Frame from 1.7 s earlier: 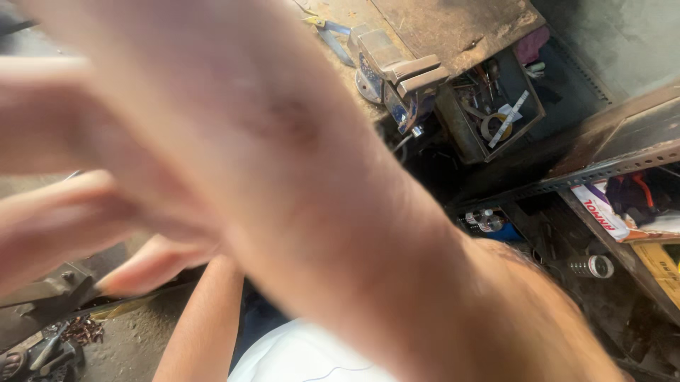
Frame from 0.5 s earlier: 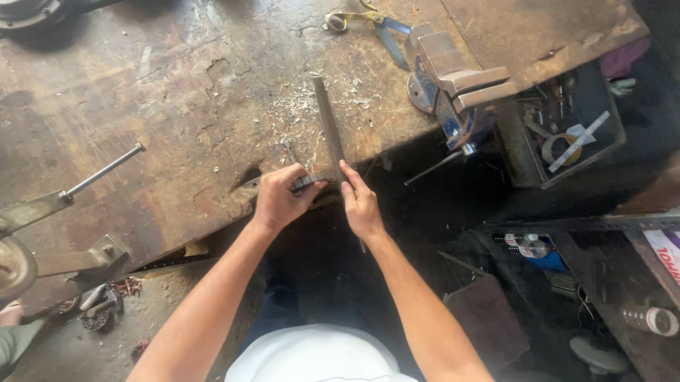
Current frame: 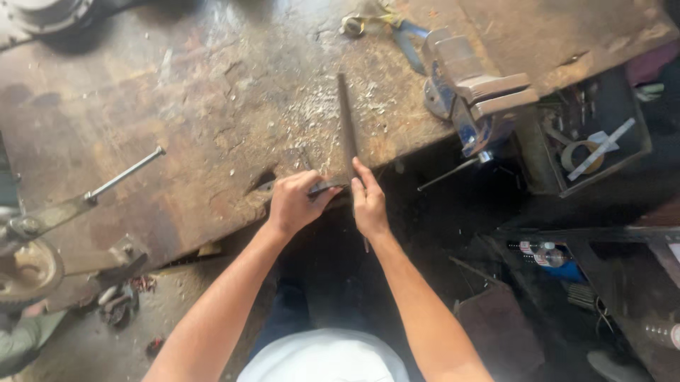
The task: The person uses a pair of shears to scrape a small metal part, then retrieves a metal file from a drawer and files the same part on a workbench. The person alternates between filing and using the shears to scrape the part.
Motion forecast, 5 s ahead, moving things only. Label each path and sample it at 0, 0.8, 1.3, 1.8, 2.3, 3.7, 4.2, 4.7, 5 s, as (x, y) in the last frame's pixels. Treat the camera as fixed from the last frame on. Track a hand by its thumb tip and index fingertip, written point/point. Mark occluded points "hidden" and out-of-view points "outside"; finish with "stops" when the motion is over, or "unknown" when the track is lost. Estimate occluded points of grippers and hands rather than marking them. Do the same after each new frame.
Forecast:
long flat metal file: (352, 159) (372, 187) (375, 194) (350, 175) (354, 179) (372, 167) (372, 167) (371, 169) (375, 165)
slotted round metal part with shaft: (316, 189) (327, 198) (319, 195) (314, 199) (312, 199) (317, 191) (322, 198) (317, 200) (314, 196)
left hand: (336, 194)/(321, 189) (341, 198)/(333, 189) (340, 198)/(326, 191) (332, 204)/(318, 203) (331, 202)/(320, 198) (339, 194)/(324, 189) (336, 202)/(323, 195) (331, 200)/(328, 186) (336, 200)/(324, 190)
right hand: (353, 191)/(354, 173) (376, 214)/(375, 190) (378, 228)/(385, 199) (349, 208)/(348, 186) (353, 205)/(354, 183) (307, 237)/(307, 187) (157, 205)/(156, 159) (368, 187)/(392, 153) (375, 177)/(385, 152)

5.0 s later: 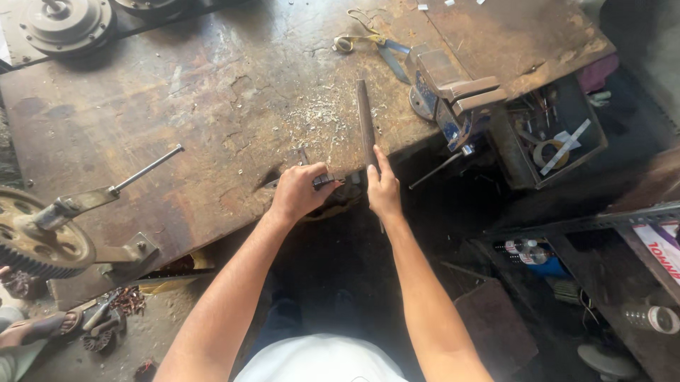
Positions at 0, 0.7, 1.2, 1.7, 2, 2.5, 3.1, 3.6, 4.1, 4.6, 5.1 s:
long flat metal file: (371, 155) (379, 230) (360, 199) (348, 171) (354, 221) (368, 248) (364, 173) (364, 176) (373, 190) (358, 162) (357, 167)
slotted round metal part with shaft: (319, 181) (319, 184) (317, 185) (311, 174) (319, 186) (318, 187) (324, 183) (332, 180) (333, 178) (327, 174) (326, 171)
left hand: (339, 184)/(327, 177) (338, 184)/(325, 178) (337, 187)/(324, 182) (333, 178)/(326, 163) (340, 189)/(322, 182) (333, 187)/(325, 178) (330, 187)/(332, 175) (353, 179)/(338, 175) (347, 179)/(333, 174) (348, 167)/(333, 164) (345, 171)/(332, 165)
right hand: (371, 166)/(379, 144) (384, 255)/(380, 229) (368, 222)/(363, 201) (359, 191)/(355, 173) (361, 230)/(358, 211) (372, 257)/(369, 232) (366, 192)/(363, 174) (368, 194)/(366, 174) (382, 210)/(375, 192) (370, 177)/(365, 161) (365, 187)/(363, 171)

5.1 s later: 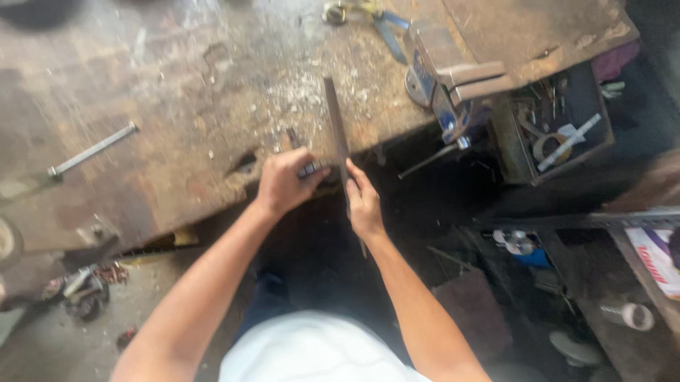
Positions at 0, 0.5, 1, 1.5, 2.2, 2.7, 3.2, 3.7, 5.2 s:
long flat metal file: (344, 164) (351, 194) (359, 262) (361, 201) (341, 155) (344, 159) (344, 156) (342, 144) (343, 150)
slotted round metal part with shaft: (307, 170) (316, 177) (317, 188) (315, 173) (310, 174) (309, 179) (309, 168) stops
left hand: (328, 171)/(314, 163) (332, 178)/(320, 171) (331, 187)/(316, 174) (323, 180)/(314, 173) (330, 175)/(313, 166) (331, 177)/(314, 170) (330, 171)/(312, 164) stops
right hand: (352, 187)/(351, 169) (355, 212)/(351, 194) (368, 263)/(362, 232) (366, 227)/(361, 204) (347, 173)/(347, 153) (347, 175)/(349, 154) (348, 173)/(350, 151) (347, 165)/(351, 143) (343, 168)/(348, 147)

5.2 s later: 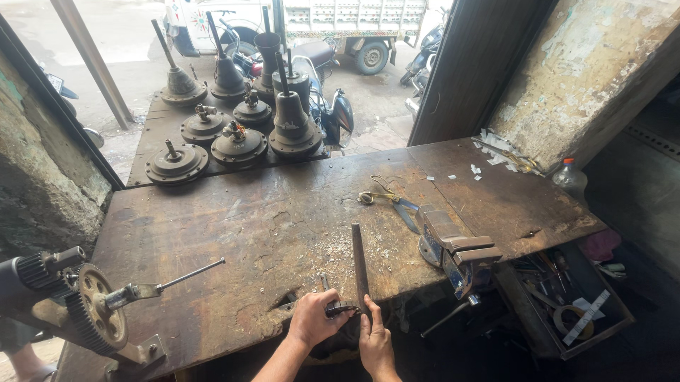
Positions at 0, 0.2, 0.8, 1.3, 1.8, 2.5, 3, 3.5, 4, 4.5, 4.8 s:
long flat metal file: (363, 299) (364, 300) (367, 310) (370, 336) (371, 307) (383, 375) outside (379, 338) (368, 303) (362, 301) outside
slotted round metal part with shaft: (334, 311) (334, 312) (336, 317) (338, 327) (344, 317) (341, 328) (339, 331) (334, 327) (335, 317) (332, 325) (342, 327)
left hand: (351, 313)/(338, 306) (351, 314)/(339, 307) (352, 319)/(338, 311) (347, 331)/(342, 318) (362, 321)/(349, 309) (362, 331)/(346, 321) (361, 333)/(346, 321) (352, 326)/(348, 316) (358, 325)/(350, 314) (346, 329)/(331, 323) (347, 338)/(343, 325)
right hand: (364, 316)/(368, 297) (364, 316)/(369, 297) (366, 321)/(370, 302) (379, 345)/(372, 327) (373, 320)/(373, 303) outside/(383, 371) outside/(391, 370) (379, 343)/(380, 324) (371, 328)/(373, 311) (357, 324)/(360, 308) outside

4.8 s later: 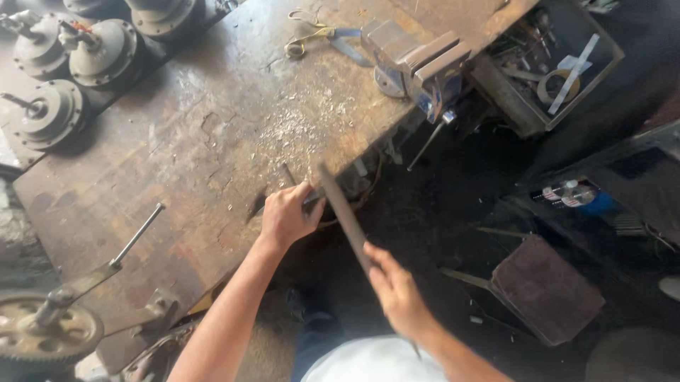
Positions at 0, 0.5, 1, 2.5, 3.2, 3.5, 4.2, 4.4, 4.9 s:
long flat metal file: (365, 257) (347, 160) (343, 161) (348, 167) (346, 159) (349, 157) (347, 158) (345, 155) (348, 165)
slotted round metal part with shaft: (311, 198) (320, 184) (359, 226) (324, 196) (324, 195) (322, 193) (323, 191) stops
left hand: (319, 207)/(312, 196) (337, 191)/(320, 179) (334, 206)/(334, 202) (338, 197)/(324, 191) (336, 199)/(320, 189) (335, 197)/(321, 191) (336, 193)/(322, 188) (337, 192)/(322, 188) (338, 188)/(320, 186)
right hand: (371, 272)/(364, 249) (359, 169)/(373, 139) (316, 242)/(325, 233) (357, 192)/(365, 169) (354, 185)/(351, 161) (353, 182)/(353, 159) (351, 184)/(350, 161) (352, 183)/(351, 159) (359, 180)/(352, 165)

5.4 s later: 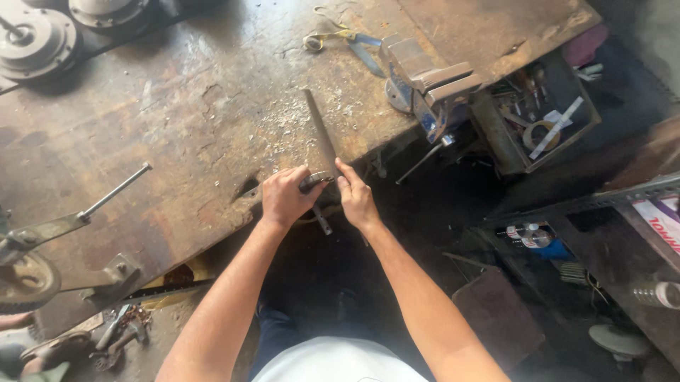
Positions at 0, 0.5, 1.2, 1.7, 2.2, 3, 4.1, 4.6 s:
long flat metal file: (334, 164) (339, 171) (345, 148) stops
brass-handled shears: (352, 37) (352, 37) hidden hidden hidden (358, 34) (384, 232) (368, 223)
right hand: (339, 171)/(338, 153) (346, 186)/(344, 169) (335, 189)/(338, 181) (320, 195)/(329, 178) (327, 196)/(332, 177) (333, 35)/(363, 22) (365, 222)/(355, 206) (345, 216)/(344, 205)

